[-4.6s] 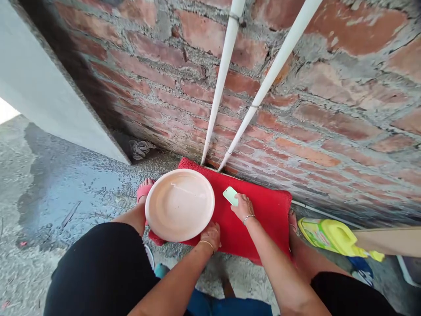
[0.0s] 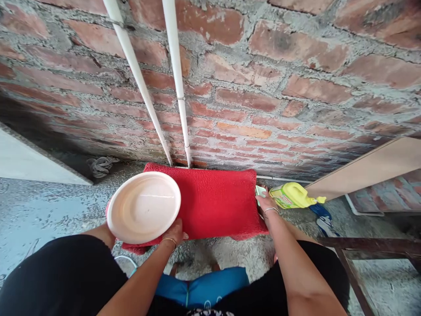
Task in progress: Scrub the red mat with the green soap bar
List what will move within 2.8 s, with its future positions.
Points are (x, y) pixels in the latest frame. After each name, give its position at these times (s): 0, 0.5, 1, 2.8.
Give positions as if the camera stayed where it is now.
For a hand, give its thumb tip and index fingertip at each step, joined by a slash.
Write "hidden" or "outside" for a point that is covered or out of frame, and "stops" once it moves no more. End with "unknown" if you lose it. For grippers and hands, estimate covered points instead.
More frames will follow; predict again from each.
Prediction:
pale green soap bar: hidden (252, 206) (262, 216) (273, 216)

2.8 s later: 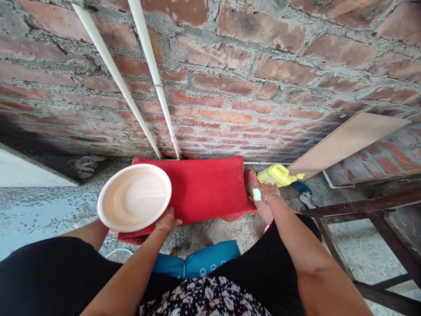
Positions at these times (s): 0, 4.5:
pale green soap bar: (257, 195) (238, 178)
left hand: (180, 220)/(171, 213) (175, 227)/(169, 219)
right hand: (256, 194)/(255, 188) (244, 183)/(239, 173)

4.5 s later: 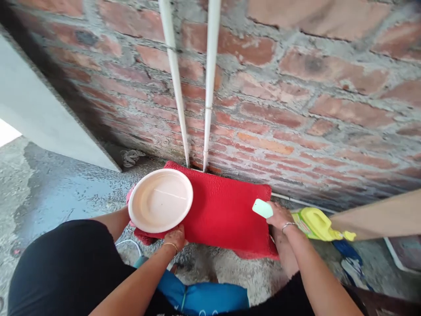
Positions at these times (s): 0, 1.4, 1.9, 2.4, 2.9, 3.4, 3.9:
pale green soap bar: (263, 209) (223, 180) (239, 189) (229, 190) (259, 225) (238, 231) (246, 242)
right hand: (269, 216)/(265, 203) (222, 188)/(224, 179) (238, 197)/(240, 188) (234, 198)/(229, 188) (268, 239)/(261, 219) (246, 242)/(239, 225) (252, 250)/(245, 234)

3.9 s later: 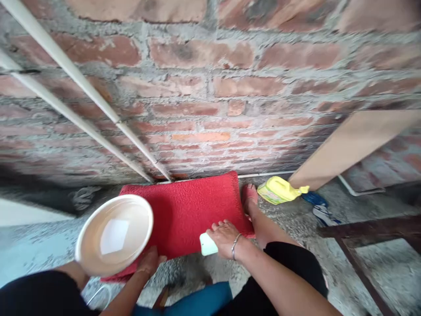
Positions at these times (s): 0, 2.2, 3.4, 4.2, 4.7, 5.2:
pale green soap bar: (210, 243) (187, 220) hidden (236, 203) (235, 214) (234, 227)
right hand: (216, 249)/(209, 236) (193, 221)/(187, 219) unknown

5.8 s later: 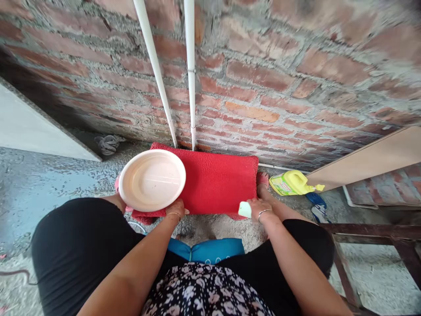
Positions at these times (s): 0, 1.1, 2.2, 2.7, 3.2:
pale green soap bar: (245, 210) (222, 217) (184, 207) (220, 202) (217, 203)
left hand: (188, 212)/(181, 207) (195, 238)/(199, 229) (183, 230)/(185, 220) (185, 225)/(188, 219) (187, 222)/(188, 214)
right hand: (252, 219)/(247, 207) (233, 233)/(226, 210) (190, 215)/(184, 199) (223, 214)/(221, 196) (223, 215)/(219, 199)

